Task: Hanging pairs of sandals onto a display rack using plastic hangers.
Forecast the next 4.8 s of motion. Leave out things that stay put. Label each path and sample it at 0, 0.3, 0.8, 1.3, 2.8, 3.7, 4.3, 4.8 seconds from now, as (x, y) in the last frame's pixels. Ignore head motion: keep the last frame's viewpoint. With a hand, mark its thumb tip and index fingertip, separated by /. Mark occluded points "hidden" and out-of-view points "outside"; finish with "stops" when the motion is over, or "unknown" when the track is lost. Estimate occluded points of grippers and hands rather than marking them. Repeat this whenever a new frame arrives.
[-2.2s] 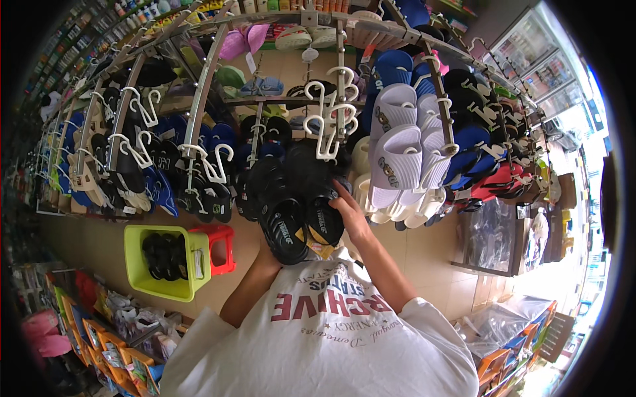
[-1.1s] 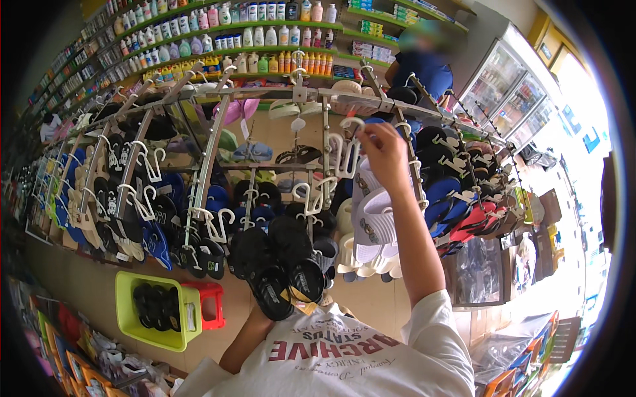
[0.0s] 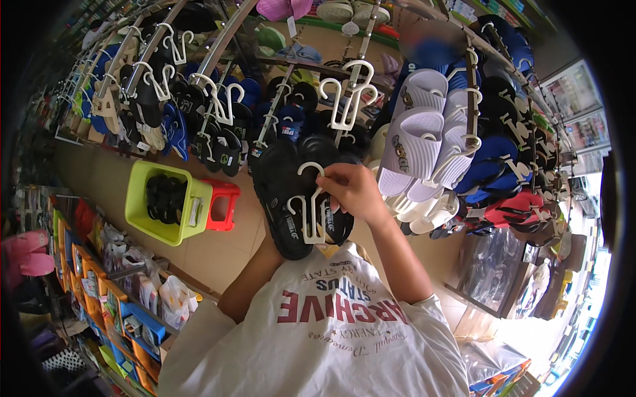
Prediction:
black sandal pair with yellow tags: (301, 197) (308, 202) (309, 205) (300, 182) (310, 145) (290, 146) (339, 102) (357, 81)
white plastic hanger: (312, 208) (321, 203) (320, 197) (305, 193) (311, 152) (289, 141) (342, 80) (364, 56)
white plastic hanger: (348, 99) (348, 99) (348, 99) (348, 99) (348, 99) (367, 102) (367, 191) (361, 201)
left hand: (284, 199)/(307, 195) (293, 208)/(306, 200) (290, 204)/(307, 199) (279, 176)/(300, 174) (305, 168)/(308, 170) (289, 147)/(286, 155) (335, 93)/(325, 98) (353, 68)/(340, 71)
right hand: (322, 181)/(322, 183) (331, 178)/(330, 176) (328, 169)/(324, 165) (316, 176)/(312, 170) (318, 146)/(318, 142) (358, 126)/(352, 122) (360, 209)/(356, 201) (354, 218)/(350, 213)

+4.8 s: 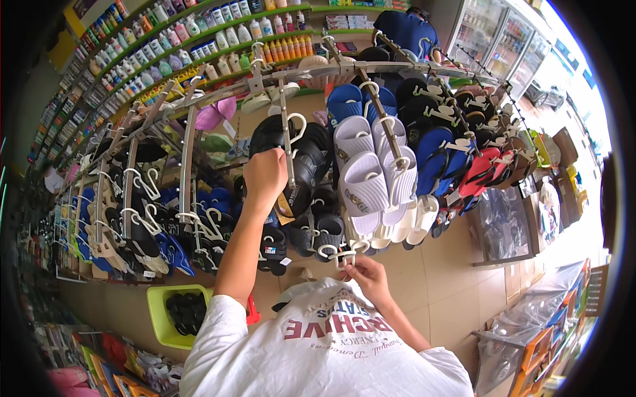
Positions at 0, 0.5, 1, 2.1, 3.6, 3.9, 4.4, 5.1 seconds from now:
black sandal pair with yellow tags: (296, 164) (292, 148) stops
white plastic hanger: (292, 139) (290, 128) (281, 127) (289, 132) (297, 135) stops
white plastic hanger: (344, 253) (339, 256) (336, 255) (325, 251) (305, 194) (302, 200) (301, 184) (301, 184)
left hand: (288, 153)/(280, 160) (283, 142)/(280, 149) (281, 138)/(277, 148) (301, 158)/(290, 151) (283, 186)/(271, 166) (280, 242)/(275, 234) (293, 365)/(294, 366) (260, 344)/(266, 346)
right hand: (348, 267)/(344, 264) (344, 270)/(340, 266) (343, 271)/(339, 267) (334, 270)/(331, 266) (315, 221)/(311, 217) (313, 226)/(310, 225) (310, 245)/(308, 247) (290, 290)/(290, 290)

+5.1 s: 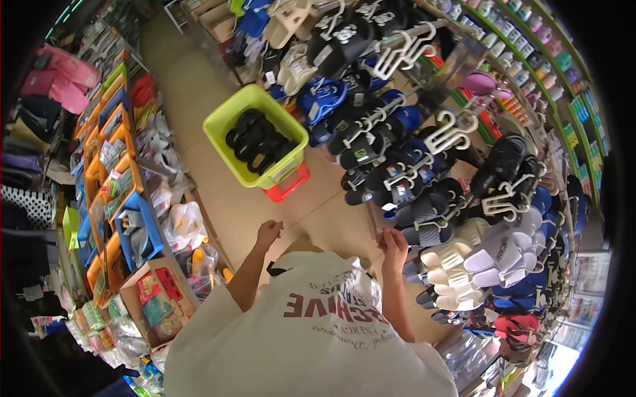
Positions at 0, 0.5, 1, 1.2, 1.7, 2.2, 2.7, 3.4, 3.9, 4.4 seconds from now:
black cross-strap sandal pair: (248, 132) (248, 132) (248, 132) (248, 132) (248, 132) (247, 129) (242, 106) (272, 215) (309, 273) (381, 268)
left hand: (281, 225)/(281, 231) (251, 280)/(252, 287) (216, 244)/(219, 251) (196, 208)/(199, 212) (245, 138)/(245, 147) (241, 127)/(244, 141) (231, 114)/(236, 116) (240, 214)/(265, 201) (284, 266)/(289, 268) (364, 250)/(364, 256)
right hand: (388, 230)/(384, 229) (326, 198)/(324, 200) (268, 153)/(268, 155) (275, 151)/(275, 151) (319, 229)/(320, 230) (268, 285)/(268, 286) (272, 222)/(277, 222) (289, 250)/(309, 241) (322, 302)/(332, 300) (389, 303)/(391, 299)

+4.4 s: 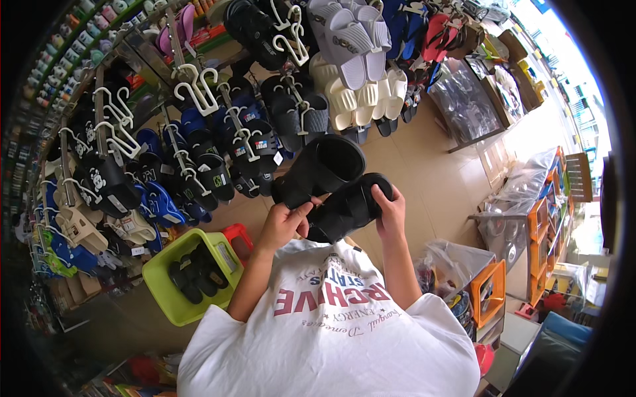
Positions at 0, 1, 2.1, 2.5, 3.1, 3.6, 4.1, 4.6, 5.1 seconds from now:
white plastic hanger: (291, 42) (291, 42) (291, 42) (291, 42) (291, 42) (284, 42) (289, 35) (331, 86) (319, 132)
black cross-strap sandal pair: (333, 191) (304, 120) (321, 114) (340, 96) (318, 136) (298, 144) (296, 144) (285, 137) (289, 139)
left hand: (309, 207)/(317, 205) (304, 164)/(298, 144) (315, 168)/(315, 147) (241, 113)/(251, 110) (289, 121)/(300, 115) (286, 126)/(298, 119) (291, 129)/(304, 124) (278, 126)/(290, 121) (291, 130)/(303, 127)
right hand: (375, 185)/(372, 181) (341, 97)/(336, 100) (340, 89)/(349, 87) (338, 74)/(345, 66) (281, 106)/(274, 92) (299, 43)/(299, 43) (296, 24)/(296, 35) (334, 70)/(335, 80) (319, 123)/(323, 125)

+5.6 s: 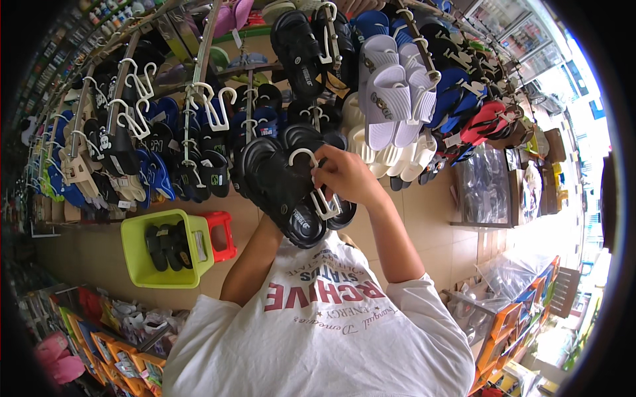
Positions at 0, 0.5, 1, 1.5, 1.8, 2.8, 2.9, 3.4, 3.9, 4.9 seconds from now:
white plastic hanger: (317, 187) (309, 184) (314, 194) (320, 202) (320, 199) (320, 188) (325, 178) (319, 146) (329, 100) (339, 93)
black cross-strap sandal pair: (296, 186) (299, 189) (298, 176) (310, 182) (313, 178) (312, 177) (312, 167) (312, 140) (301, 108) (307, 97)
left hand: (299, 169)/(315, 172) (295, 162)/(311, 169) (267, 148)/(302, 150) (299, 149)/(310, 137) (306, 152)/(318, 138) (295, 124)/(294, 116) (253, 135)/(256, 144) (309, 176)/(315, 167) (323, 135)/(320, 128) (326, 131)/(317, 116)
right hand: (318, 173)/(319, 167) (314, 166)/(314, 165) (322, 182)/(322, 181) (329, 190)/(326, 187) (327, 189)/(325, 187) (327, 176)/(321, 175) (332, 165)/(326, 165) (332, 130)/(324, 133) (345, 82)/(336, 84) (347, 143)/(350, 137)

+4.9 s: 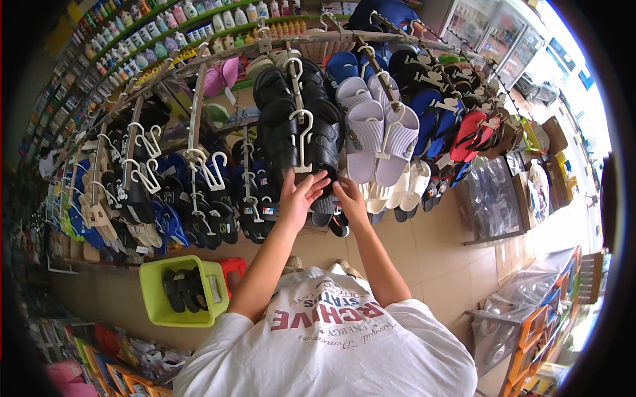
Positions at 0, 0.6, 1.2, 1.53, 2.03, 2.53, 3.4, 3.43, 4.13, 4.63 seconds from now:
black cross-strap sandal pair: (300, 144) (299, 144) (298, 143) (300, 143) (297, 144) (296, 142) (333, 133) (333, 133) (333, 133) hidden
left hand: (309, 177)/(302, 164) (287, 188)/(274, 182) (283, 185)/(282, 182) (286, 185)/(282, 182) (287, 183)/(280, 181) (289, 185)/(282, 185) (251, 312)/(252, 310) (249, 320)/(250, 319) (284, 359)/(285, 357) (242, 372)/(245, 371)
right hand: (335, 185)/(339, 178) (337, 178)/(340, 170) (333, 183)/(341, 172) (327, 188)/(336, 175) (329, 191)/(336, 176) (328, 189)/(330, 176) (368, 269)/(368, 269) (369, 273)/(370, 275) (227, 267)/(230, 265) (210, 285)/(206, 276)

